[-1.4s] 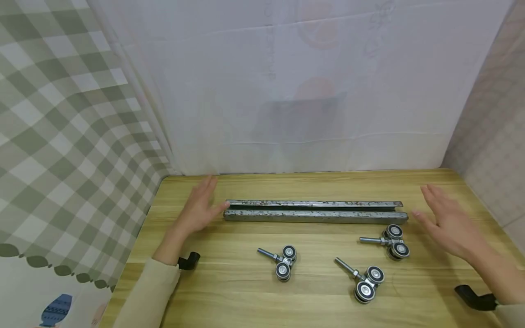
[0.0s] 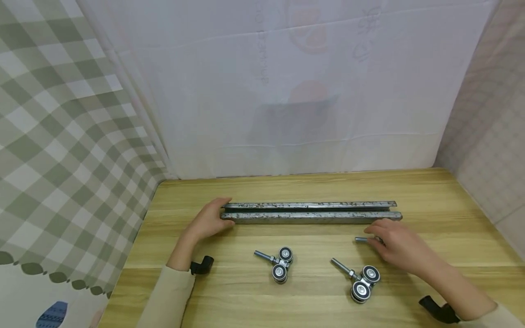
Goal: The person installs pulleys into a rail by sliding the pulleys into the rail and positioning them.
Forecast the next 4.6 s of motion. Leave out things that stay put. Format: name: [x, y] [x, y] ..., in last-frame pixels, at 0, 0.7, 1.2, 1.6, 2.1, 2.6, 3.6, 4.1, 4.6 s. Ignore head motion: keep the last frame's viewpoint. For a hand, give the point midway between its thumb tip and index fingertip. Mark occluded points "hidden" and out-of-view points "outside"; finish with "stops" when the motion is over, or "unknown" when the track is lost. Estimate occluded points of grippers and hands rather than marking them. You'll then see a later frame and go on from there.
four-wheel metal pulley with bolt: [373, 240] [361, 240] [361, 239] [370, 236] [395, 246] [406, 244] [411, 234] [413, 228] [415, 221]
right hand: [373, 239] [364, 243] [365, 241] [374, 239] [395, 236] [418, 234] [435, 223] [436, 216] [438, 208]

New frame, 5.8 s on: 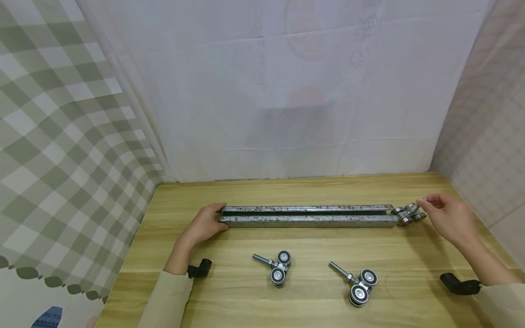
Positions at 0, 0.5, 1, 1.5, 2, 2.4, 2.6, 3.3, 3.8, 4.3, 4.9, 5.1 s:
four-wheel metal pulley with bolt: [409, 213] [408, 213] [406, 213] [403, 214] [397, 213] [390, 211] [385, 211] [376, 211] [369, 210] [363, 211] [356, 210] [353, 210]
right hand: [430, 202] [428, 203] [424, 203] [419, 204] [412, 205] [405, 205] [400, 205] [392, 205] [383, 204] [376, 204] [369, 204] [366, 204]

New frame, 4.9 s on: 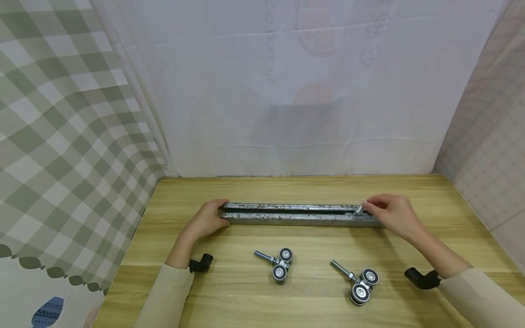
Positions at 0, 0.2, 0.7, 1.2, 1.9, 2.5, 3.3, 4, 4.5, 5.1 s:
four-wheel metal pulley with bolt: [358, 210] [356, 210] [348, 211] [341, 211] [331, 211] [324, 210] [310, 211] [301, 210] [293, 210] [284, 209]
right hand: [372, 205] [369, 205] [360, 204] [352, 204] [341, 205] [334, 204] [319, 204] [308, 205] [299, 205] [289, 204]

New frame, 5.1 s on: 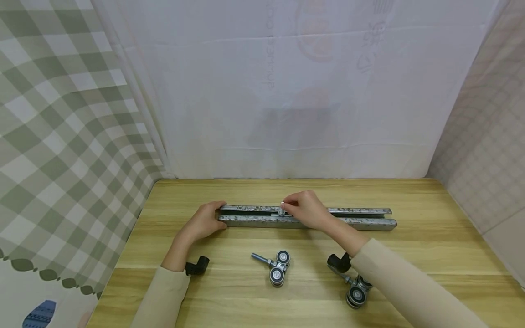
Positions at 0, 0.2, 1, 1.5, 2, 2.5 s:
four-wheel metal pulley with bolt: [281, 211] [278, 211] [263, 212] [254, 212] stops
right hand: [286, 207] [283, 207] [265, 207] [257, 208] [253, 207] [269, 200]

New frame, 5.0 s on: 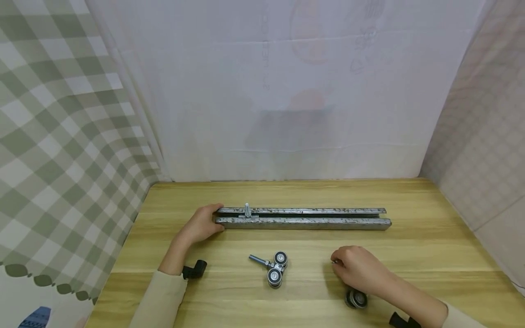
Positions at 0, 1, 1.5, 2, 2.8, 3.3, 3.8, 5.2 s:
four-wheel metal pulley with bolt: [356, 294] [363, 292] [349, 268] [348, 268] [356, 262] [363, 258] [369, 255] [386, 243]
right hand: [336, 269] [357, 271] [365, 265] [362, 263] [372, 257] [381, 252] [386, 248] [406, 235]

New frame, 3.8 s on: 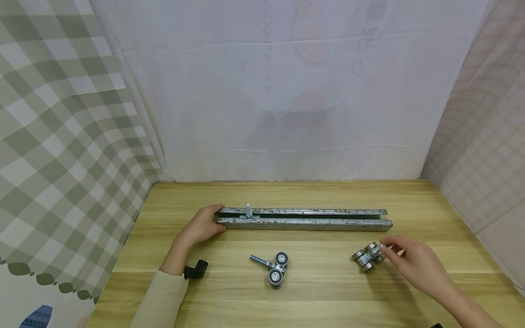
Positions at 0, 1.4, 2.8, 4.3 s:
four-wheel metal pulley with bolt: [370, 256] [388, 244] [403, 233] [410, 222]
right hand: [387, 249] [407, 236] [425, 222] [431, 209]

